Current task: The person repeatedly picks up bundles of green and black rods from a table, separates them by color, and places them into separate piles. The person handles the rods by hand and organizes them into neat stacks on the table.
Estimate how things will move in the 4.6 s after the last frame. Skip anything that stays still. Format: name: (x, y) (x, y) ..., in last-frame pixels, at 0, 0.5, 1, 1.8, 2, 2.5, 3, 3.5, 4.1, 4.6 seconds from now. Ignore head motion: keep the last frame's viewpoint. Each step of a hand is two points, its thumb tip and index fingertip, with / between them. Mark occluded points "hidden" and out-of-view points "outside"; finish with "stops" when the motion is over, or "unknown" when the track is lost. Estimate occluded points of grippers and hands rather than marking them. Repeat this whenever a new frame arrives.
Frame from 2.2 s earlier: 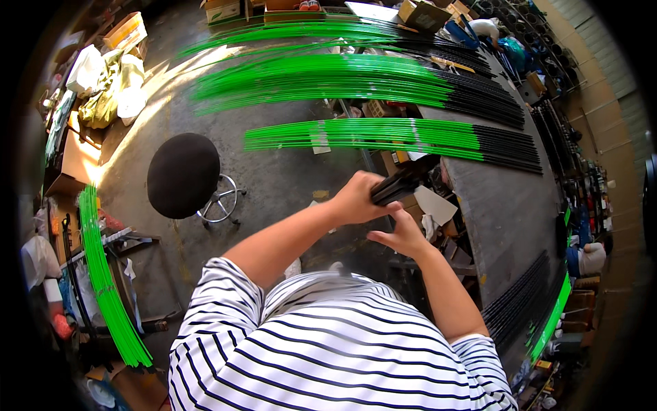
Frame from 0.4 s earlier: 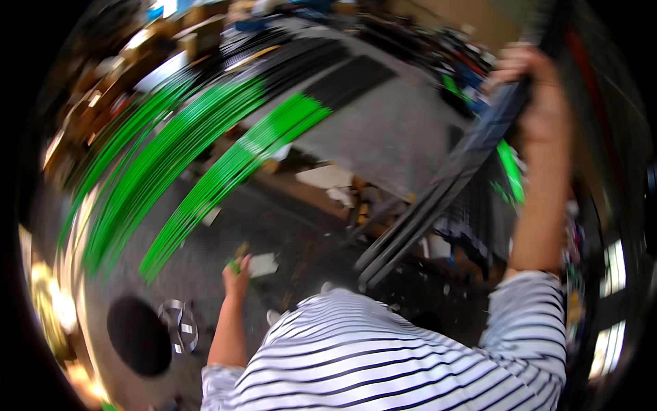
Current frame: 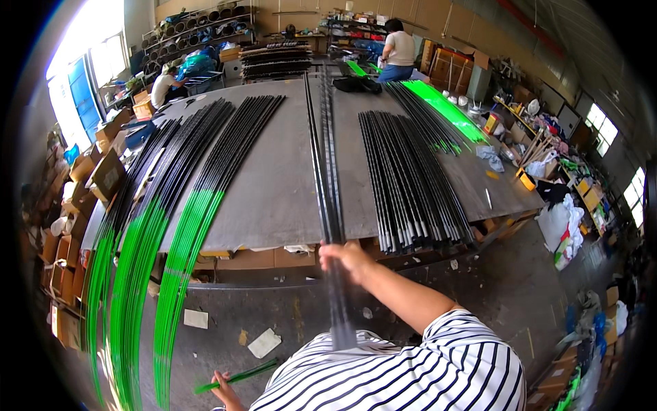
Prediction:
bundle of black rods: (328, 211) (427, 178) hidden hidden hidden hidden hidden hidden hidden hidden
bundle of green rods: (238, 376) (254, 367) (244, 389) (228, 378) (228, 374) (222, 359) (223, 364) (231, 385) outside outside
single black rod: hidden hidden hidden (228, 370) (176, 389) (111, 353) (343, 203) (376, 224) hidden hidden
left hand: (216, 373)/(223, 378) (229, 382)/(228, 382) (227, 395)/(224, 397) (237, 370)/(233, 366) (232, 372)/(231, 371) (228, 362)/(228, 363) (229, 360)/(235, 365) (210, 382)/(221, 382) outside outside
right hand: (321, 247)/(320, 247) (422, 192)/(424, 194) (414, 187)/(423, 182) (224, 382)/(218, 382) (181, 396)/(173, 393) (112, 359)/(110, 352) outside/(251, 12) (380, 240)/(377, 243) (398, 191)/(398, 184) (333, 365)/(316, 367)

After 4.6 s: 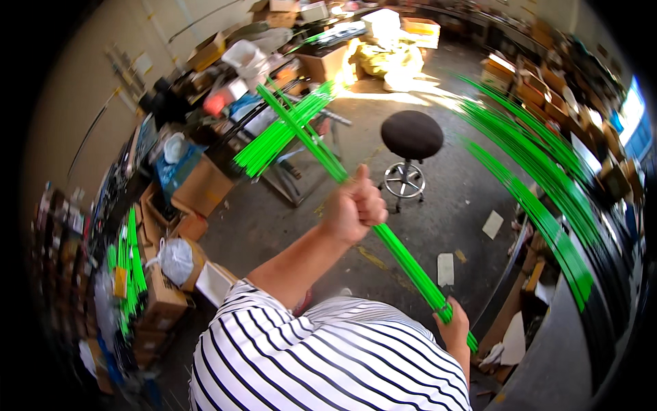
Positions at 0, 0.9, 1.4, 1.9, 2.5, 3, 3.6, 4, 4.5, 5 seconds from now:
bundle of green rods: (364, 211) (347, 130) (284, 139) (288, 140) hidden hidden hidden hidden hidden hidden
bundle of black rods: hidden hidden hidden hidden hidden hidden hidden (607, 326) (609, 321) (592, 336)
bundle of green rods: hidden hidden hidden hidden hidden hidden hidden (543, 245) (537, 264) (538, 259)
left hand: (354, 166)/(345, 203) (295, 206)/(290, 205) (240, 195)/(236, 191) (253, 186)/(248, 179) (292, 161)/(295, 152) (381, 180)/(393, 170) (524, 238)/(541, 222) (528, 239)/(542, 225) (520, 237)/(527, 231) (494, 214)/(498, 208)
right hand: (435, 316)/(449, 304) (329, 136)/(329, 145) (352, 191)/(356, 195) (314, 304)/(319, 311) (295, 317)/(292, 320) (351, 328)/(348, 327) (375, 315)/(371, 316) (464, 336)/(463, 336) (563, 328)/(568, 325) (568, 320)/(569, 317)

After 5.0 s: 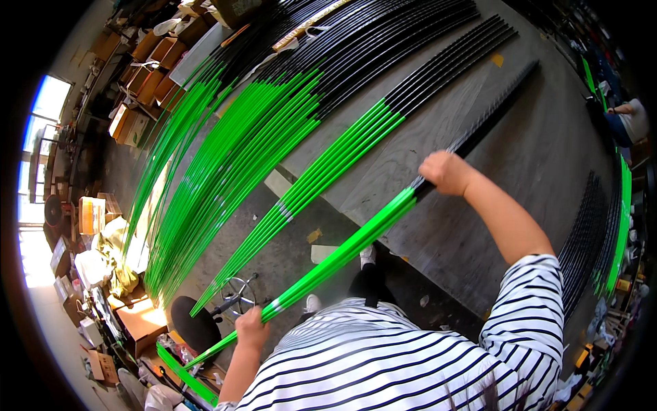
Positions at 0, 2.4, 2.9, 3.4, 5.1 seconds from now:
bundle of black rods: (483, 123) (369, 299) (335, 295) (334, 287) (457, 267)
bundle of green rods: (323, 269) outside (325, 404) (307, 393) hidden
left hand: (266, 318)/(259, 317) (299, 335)/(296, 328) (308, 326)/(303, 320) (305, 328)/(300, 321) (292, 349)/(287, 341)

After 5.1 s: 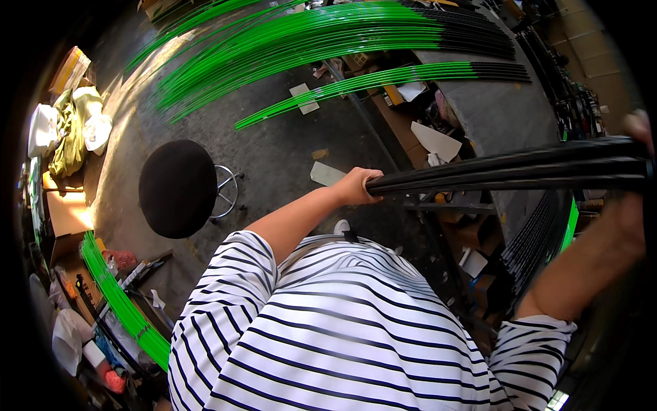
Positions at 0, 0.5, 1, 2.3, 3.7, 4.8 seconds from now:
bundle of black rods: (503, 171) (512, 147) (575, 298) (525, 260) hidden hidden
bundle of green rods: hidden hidden (370, 180) (357, 196) (182, 265) (152, 312)
left hand: (382, 198)/(380, 188) (426, 190)/(427, 173) (381, 180)/(363, 186) (352, 177)/(347, 189) (240, 312)/(195, 311) (200, 367)/(198, 373)

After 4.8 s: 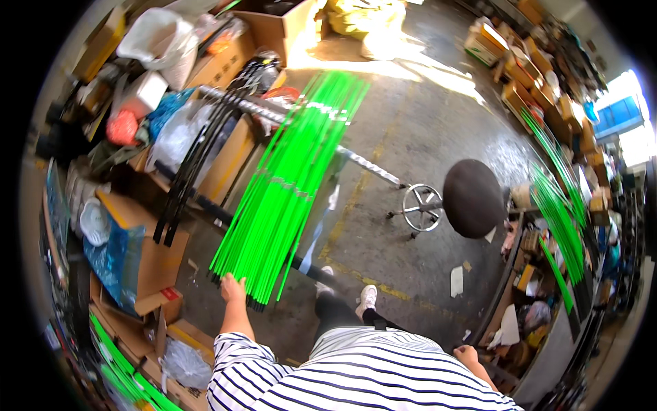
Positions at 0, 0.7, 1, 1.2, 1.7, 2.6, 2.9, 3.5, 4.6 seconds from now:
bundle of black rods: (573, 320) (573, 320) (573, 320) (573, 320) (573, 320) (557, 319) (551, 320) (545, 329) (502, 286)
bundle of green rods: (557, 272) (557, 272) (557, 272) (557, 272) (549, 277) (548, 304) (544, 307) (547, 301) (607, 319)
left hand: (244, 278)/(232, 277) (413, 263)/(420, 254) (505, 279)/(512, 273) (539, 275)/(547, 266) (542, 283)/(550, 270) (521, 291)/(527, 287) (518, 299)/(526, 291) (529, 278)/(533, 279) (509, 304)/(508, 299)
right hand: (453, 350)/(457, 351) (425, 380)/(420, 383) (420, 384)/(413, 387) (428, 377)/(421, 380) (488, 366)/(484, 367) (559, 320)/(563, 319) (556, 310)/(561, 307) (548, 330)/(558, 318) unknown

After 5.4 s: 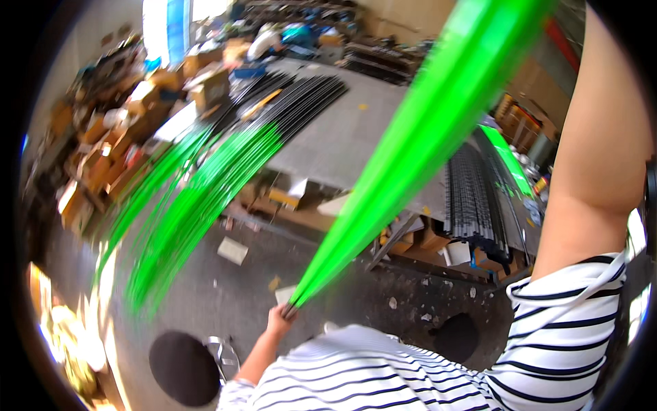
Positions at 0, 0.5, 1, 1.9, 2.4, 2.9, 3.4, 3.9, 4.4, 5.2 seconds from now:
bundle of black rods: (288, 309) (270, 315) (298, 299) (306, 301) (353, 191) (356, 173) (540, 213) (467, 220) (444, 202) hidden
bundle of green rods: (411, 149) (300, 213) (323, 213) (307, 297) (292, 301) (279, 304) (268, 306) (280, 308) (293, 321) (310, 370)
left hand: (298, 312)/(294, 308) (289, 310)/(286, 305) (301, 303)/(297, 300) (304, 315)/(300, 310) (298, 309)/(290, 303) (295, 295)/(288, 284) (278, 298)/(278, 310) (266, 290)/(269, 304) (259, 312)/(268, 323) (289, 373)/(306, 376)
right hand: outside/(353, 32) (232, 177)/(273, 220) (272, 236)/(256, 223) (297, 324)/(275, 297) (249, 210)/(250, 227) (230, 209)/(244, 207) (576, 87)/(578, 90) (457, 237)/(458, 234) (448, 200)/(451, 201) (398, 206)/(395, 192)

